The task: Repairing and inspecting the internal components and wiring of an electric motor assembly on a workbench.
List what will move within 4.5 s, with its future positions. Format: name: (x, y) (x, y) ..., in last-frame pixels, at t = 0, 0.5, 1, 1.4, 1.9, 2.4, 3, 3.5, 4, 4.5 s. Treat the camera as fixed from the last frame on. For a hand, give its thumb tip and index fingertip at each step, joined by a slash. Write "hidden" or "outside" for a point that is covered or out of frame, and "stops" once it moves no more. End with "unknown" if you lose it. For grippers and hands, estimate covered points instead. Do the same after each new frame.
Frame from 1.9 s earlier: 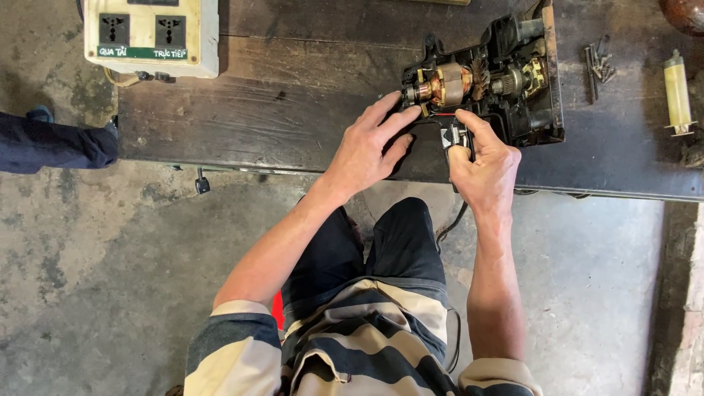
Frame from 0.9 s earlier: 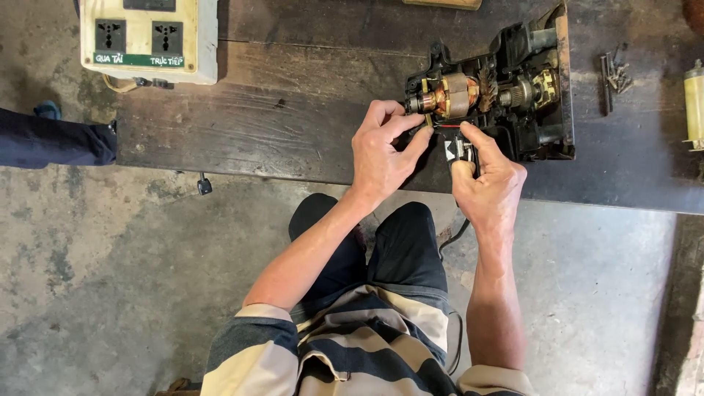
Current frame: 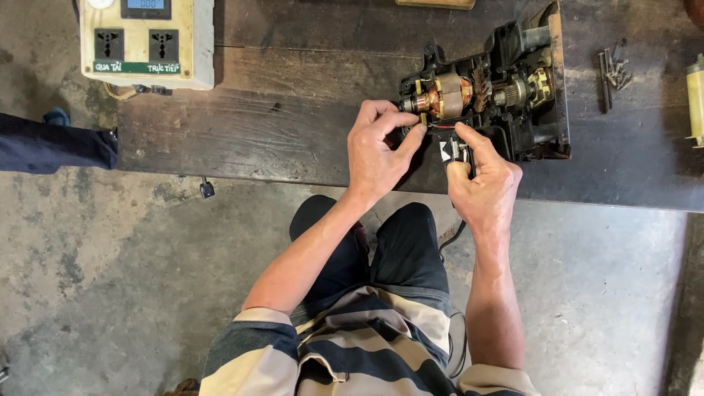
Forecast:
black power tool housing with motor: (489, 95) (489, 95) (486, 93) (486, 93) (487, 99) (528, 151) (521, 149) stops
left hand: (420, 125)/(415, 117) (415, 129)/(406, 116) (413, 131)/(414, 117) (411, 135)/(418, 131) (415, 153)/(419, 143) (427, 192)/(431, 189) (430, 196)/(432, 189) (425, 191)/(425, 179) (458, 193)/(457, 168) (461, 210)/(468, 196)
right hand: (468, 169)/(456, 128) (466, 168)/(455, 124) (466, 167)/(457, 125) (469, 165)/(458, 122) (480, 173)/(467, 135) (518, 225)/(513, 194) (515, 217)/(513, 182) (518, 218)/(517, 186) (515, 214)/(498, 190) (512, 213)/(507, 182)

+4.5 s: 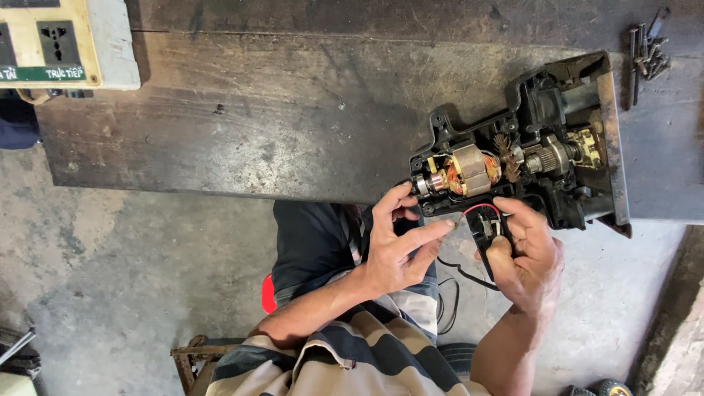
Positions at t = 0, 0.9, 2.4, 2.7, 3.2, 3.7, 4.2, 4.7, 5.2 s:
black power tool housing with motor: (514, 163) (512, 166) (513, 167) (516, 172) (515, 162) (515, 162) (515, 162) (529, 152) (534, 137)
left hand: (439, 235)/(446, 224) (422, 236)/(429, 218) (312, 141)/(301, 135) (314, 145)/(304, 137) (319, 140)/(303, 122) (295, 141)/(295, 117) (301, 143)/(302, 125) (427, 208)/(399, 146) (448, 157)/(424, 149)
right hand: (497, 239)/(494, 204) (499, 236)/(511, 196) (502, 245)/(512, 224) (523, 257)/(527, 245) outside (703, 152)/outside outside/(703, 156) (621, 147)/(627, 95) (590, 140)/(590, 118)

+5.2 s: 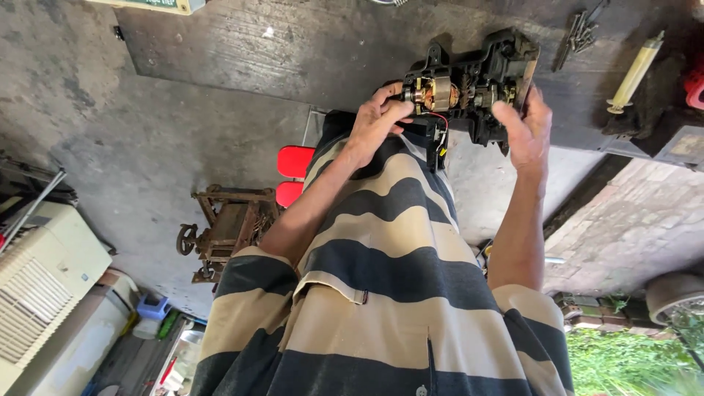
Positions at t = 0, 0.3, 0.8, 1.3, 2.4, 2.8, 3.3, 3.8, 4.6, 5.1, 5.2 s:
black power tool housing with motor: (466, 93) (470, 93) (486, 93) (503, 97) (496, 115) (468, 83) (477, 82) (509, 113) (455, 66) (455, 58) (457, 55)
left hand: (412, 104)/(403, 87) (440, 105)/(408, 87) (447, 92)/(434, 67) (508, 74)/(540, 84) (473, 113)/(455, 59) (436, 90)/(414, 48) (427, 84)/(427, 53) (486, 84)/(525, 83) (422, 66)/(393, 31) (287, 106)/(279, 94) (259, 102)/(239, 85)
right hand: (491, 104)/(503, 85) (484, 96)/(525, 71) (549, 159)/(578, 88) (422, 157)/(542, 127) (499, 169)/(507, 131) (468, 114)/(494, 91) (462, 138)/(546, 80) (449, 161)/(534, 150) (473, 108)/(507, 64) (495, 99)/(520, 72) (520, 104)/(536, 79)

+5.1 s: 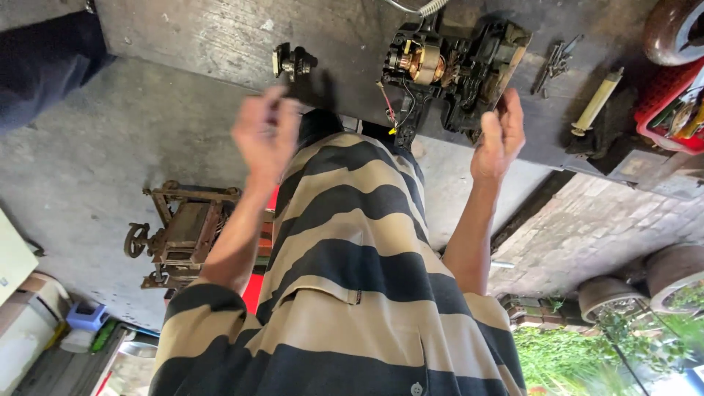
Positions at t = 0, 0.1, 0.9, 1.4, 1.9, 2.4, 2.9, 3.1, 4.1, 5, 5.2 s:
steel gear with shaft: (299, 62) (299, 62) (311, 80) (390, 106) (468, 105) (478, 92) (453, 113) (445, 119) (465, 106) (446, 112) (452, 117)
brass bracket: (277, 62) (277, 62) (292, 83) (369, 109) (451, 108) (466, 98) (437, 114) (428, 116) (450, 108) (427, 110) (434, 118)
left hand: (291, 102)/(284, 90) (260, 95)/(242, 76) (309, 96)/(299, 67) (382, 119)/(372, 90) (454, 117)/(460, 91) (447, 99)/(474, 85) (441, 128)/(443, 96) (427, 128)/(431, 115) (451, 118)/(462, 85) (429, 130)/(434, 93) (437, 136)/(443, 98)
right hand: (487, 113)/(511, 90) (508, 120)/(522, 99) (496, 131)/(500, 122) (493, 142)/(503, 130) (511, 145)/(522, 133) (497, 115)/(522, 101) (507, 127)/(528, 112) (500, 135)/(525, 120) (481, 128)/(505, 111) (496, 135)/(529, 118) (476, 139)/(509, 121)

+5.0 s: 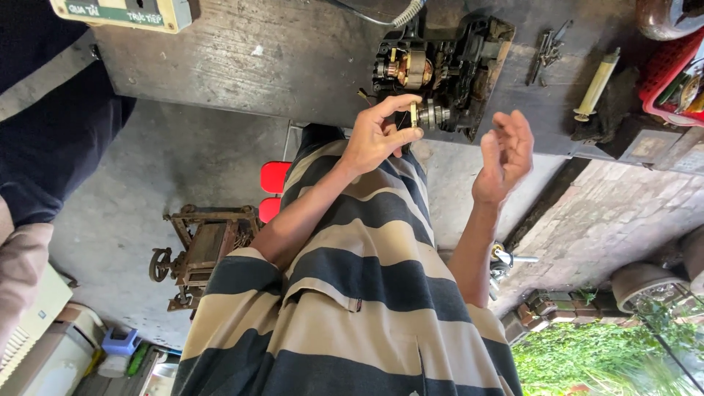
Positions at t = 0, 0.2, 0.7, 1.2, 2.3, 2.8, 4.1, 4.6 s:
steel gear with shaft: (433, 114) (439, 119) (444, 123) (427, 114) (361, 111) (372, 103) (382, 136) (384, 134)
brass bracket: (414, 116) (421, 122) (421, 121) (416, 123) (495, 124) (444, 130) (410, 133) (408, 136)
left hand: (418, 134)/(418, 98) (427, 139)/(427, 102) (426, 132)/(426, 114) (432, 127)/(409, 112) (359, 135)/(355, 107) (371, 119)/(369, 91) (378, 151)/(394, 112) (373, 150)/(382, 118)
right hand: (487, 132)/(518, 112) (466, 138)/(497, 117) (447, 141)/(476, 118) (413, 137)/(442, 122) (485, 140)/(491, 115) (435, 148)/(439, 125) (401, 149)/(409, 120) (397, 153)/(408, 123)

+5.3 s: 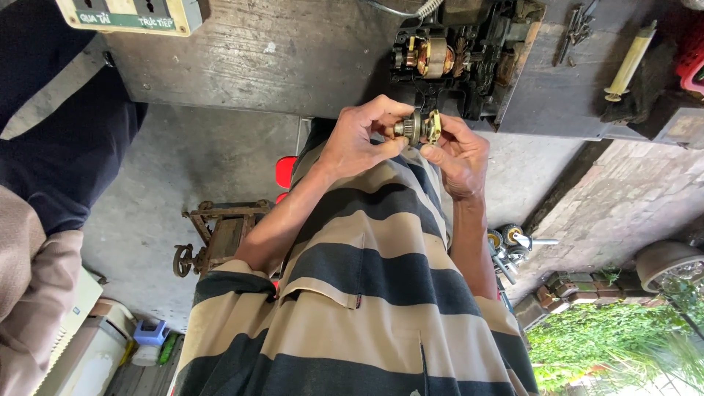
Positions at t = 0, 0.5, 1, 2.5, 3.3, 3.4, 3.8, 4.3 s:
steel gear with shaft: (411, 128) (415, 124) (409, 129) (402, 124) (403, 126) (402, 125) (408, 130) (426, 124)
left hand: (407, 144)/(414, 109) (407, 138)/(413, 113) (400, 126)/(405, 128) (394, 128)/(398, 125) (397, 130)/(397, 128) (398, 133)/(398, 127) (400, 144)/(402, 127) (419, 132)/(423, 119)
right hand: (418, 146)/(432, 116) (425, 150)/(436, 122) (410, 158)/(425, 116) (417, 149)/(421, 124) (427, 141)/(418, 154) (432, 140)/(419, 149) (439, 135)/(428, 141) (450, 138)/(446, 132)

